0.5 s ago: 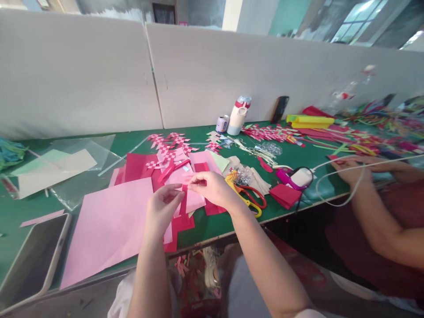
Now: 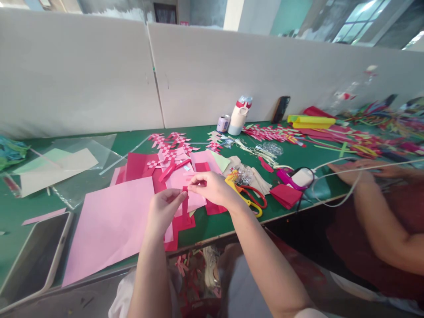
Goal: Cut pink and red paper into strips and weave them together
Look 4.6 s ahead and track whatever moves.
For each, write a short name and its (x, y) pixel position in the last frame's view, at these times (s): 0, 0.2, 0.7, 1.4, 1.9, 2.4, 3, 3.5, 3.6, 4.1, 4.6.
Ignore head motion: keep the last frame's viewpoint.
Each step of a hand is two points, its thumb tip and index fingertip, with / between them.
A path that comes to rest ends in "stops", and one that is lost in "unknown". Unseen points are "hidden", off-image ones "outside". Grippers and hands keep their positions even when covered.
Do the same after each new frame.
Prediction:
pink and red woven paper strips: (185, 190) (186, 190) (186, 192) (181, 198) (180, 198) (176, 198) (171, 196) (171, 211) (164, 216) (139, 220) (135, 216)
left hand: (188, 192)/(186, 195) (187, 191)/(185, 193) (187, 193)/(184, 194) (181, 197)/(180, 201) (181, 196)/(178, 204) (176, 196)/(174, 201) (171, 196)/(169, 197) (171, 207)/(170, 211) (164, 214)/(163, 219) (137, 220)/(138, 222) (131, 217)/(133, 217)
right hand: (189, 188)/(189, 191) (189, 188)/(190, 193) (188, 189)/(187, 192) (203, 193)/(204, 197) (205, 191)/(205, 196) (203, 191)/(205, 195) (207, 182)/(209, 186) (202, 177)/(203, 179) (196, 177)/(198, 179) (174, 168)/(166, 168) (180, 168)/(172, 166)

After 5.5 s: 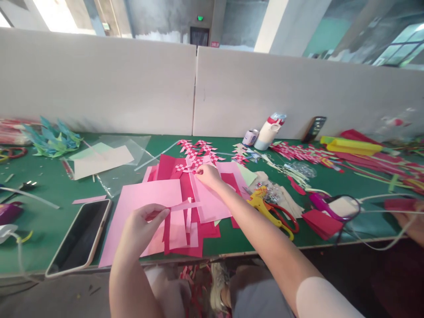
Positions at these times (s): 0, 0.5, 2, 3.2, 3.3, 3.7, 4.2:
pink and red woven paper strips: (170, 210) (180, 211) (203, 208) (205, 206) stops
folded red paper strip: (197, 172) (224, 187) (213, 201) (214, 208) (214, 208) (212, 210) (210, 209)
left hand: (169, 210)/(168, 215) (177, 213)/(176, 213) (202, 208)/(199, 208) (204, 206)/(202, 208) stops
right hand: (197, 175)/(196, 176) (225, 189)/(222, 186) (210, 204)/(209, 198) (212, 199)/(208, 199) (211, 199)/(209, 199) (212, 200)/(211, 205) unknown

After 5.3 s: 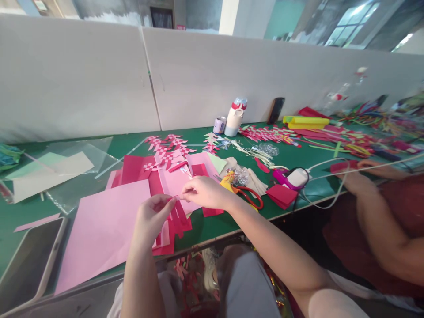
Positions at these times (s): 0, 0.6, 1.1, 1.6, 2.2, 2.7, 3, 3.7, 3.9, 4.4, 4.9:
pink and red woven paper strips: (175, 200) (175, 200) (176, 202) (174, 201) (171, 198) (171, 199) (168, 200) (163, 202) (159, 202) (130, 200) (138, 200)
folded red paper strip: (180, 212) (180, 214) (178, 217) (176, 217) (173, 214) (174, 215) (171, 214) (167, 218) (163, 217) (139, 218) (147, 219)
left hand: (176, 199)/(174, 203) (179, 201)/(174, 203) (180, 205)/(176, 204) (180, 204)/(175, 207) (178, 204)/(173, 205) (178, 203)/(176, 205) (169, 198)/(166, 199) (164, 201)/(162, 204) (159, 200)/(157, 204) (129, 198)/(128, 201) (137, 202)/(137, 203)
right hand: (182, 197)/(185, 203) (183, 194)/(186, 203) (178, 199)/(180, 202) (178, 197)/(179, 201) (175, 194)/(177, 199) (175, 193)/(176, 198) (171, 196)/(173, 201) (180, 194)/(180, 199) (186, 190)/(186, 195) (181, 192)/(181, 194) (184, 165)/(182, 163)

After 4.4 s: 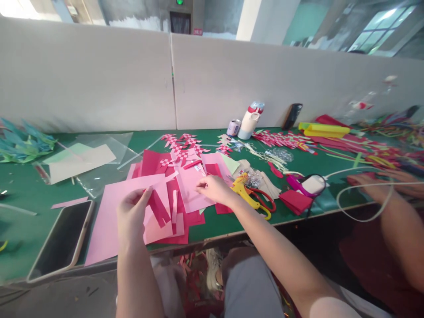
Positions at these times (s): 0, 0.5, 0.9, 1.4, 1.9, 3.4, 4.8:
pink and red woven paper strips: (154, 189) (161, 190) (162, 190) (163, 188) (172, 188) (188, 192) (187, 190)
folded red paper strip: (161, 206) (167, 208) (168, 207) (169, 205) (174, 202) (190, 206) (192, 204)
folded red paper strip: (192, 164) (192, 165) (198, 163) (203, 177) (212, 192) (198, 189) (195, 194)
left hand: (154, 187)/(151, 190) (160, 191)/(158, 192) (162, 191)/(160, 192) (163, 188)/(162, 191) (170, 189)/(170, 189) (189, 192)/(188, 194) (188, 190)/(186, 191)
right hand: (197, 187)/(197, 189) (199, 163)/(196, 161) (201, 163)/(199, 161) (213, 176)/(213, 183) (222, 190)/(220, 197) (204, 185)/(195, 184) (194, 183)/(192, 183)

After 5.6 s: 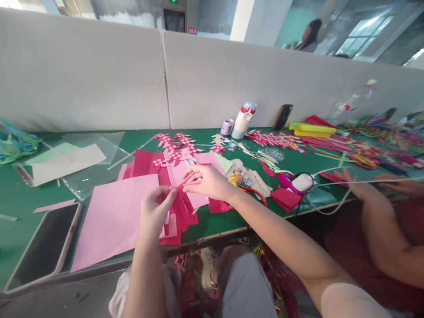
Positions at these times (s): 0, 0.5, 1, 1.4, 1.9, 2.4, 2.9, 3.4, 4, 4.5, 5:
folded red paper strip: (185, 197) (185, 198) (186, 200) (182, 200) (186, 205) (187, 208) (185, 206) (184, 206) (184, 206) (188, 209) (190, 210)
right hand: (183, 190)/(184, 181) (181, 191)/(182, 190) (178, 191)/(179, 192) (176, 198)/(178, 199) (180, 190)/(180, 190) (182, 187)/(185, 193) (182, 199)/(184, 204) (182, 209)/(184, 210) (184, 209)/(186, 213) (188, 194)/(184, 204) (185, 200)/(186, 200)

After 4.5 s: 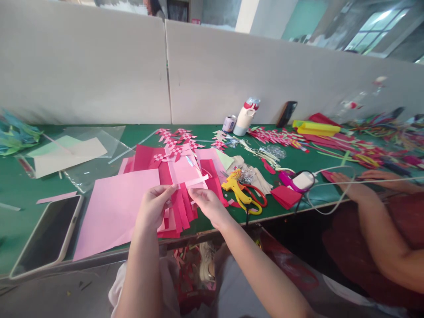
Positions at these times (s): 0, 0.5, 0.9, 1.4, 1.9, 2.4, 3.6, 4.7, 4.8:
pink and red woven paper strips: (180, 187) (178, 188) (179, 187) (180, 187) (180, 186) (179, 187) (179, 187) (187, 192) (187, 194)
folded red paper strip: (188, 203) (190, 204) (191, 204) (191, 203) (192, 204) (191, 204) (188, 202) (193, 210) (193, 212)
left hand: (180, 186)/(177, 190) (173, 180)/(174, 191) (169, 178)/(174, 189) (181, 185)/(179, 191) (176, 181)/(176, 189) (172, 179)/(175, 189) (181, 185)/(179, 189) (192, 194)/(190, 196) (194, 196)/(188, 194)
right hand: (189, 188)/(184, 198) (185, 195)/(186, 194) (187, 194)/(188, 195) (187, 193)/(187, 194) (187, 194)/(188, 195) (187, 193)/(189, 195) (184, 203)/(189, 213) (194, 190)/(193, 196) (194, 190)/(194, 197)

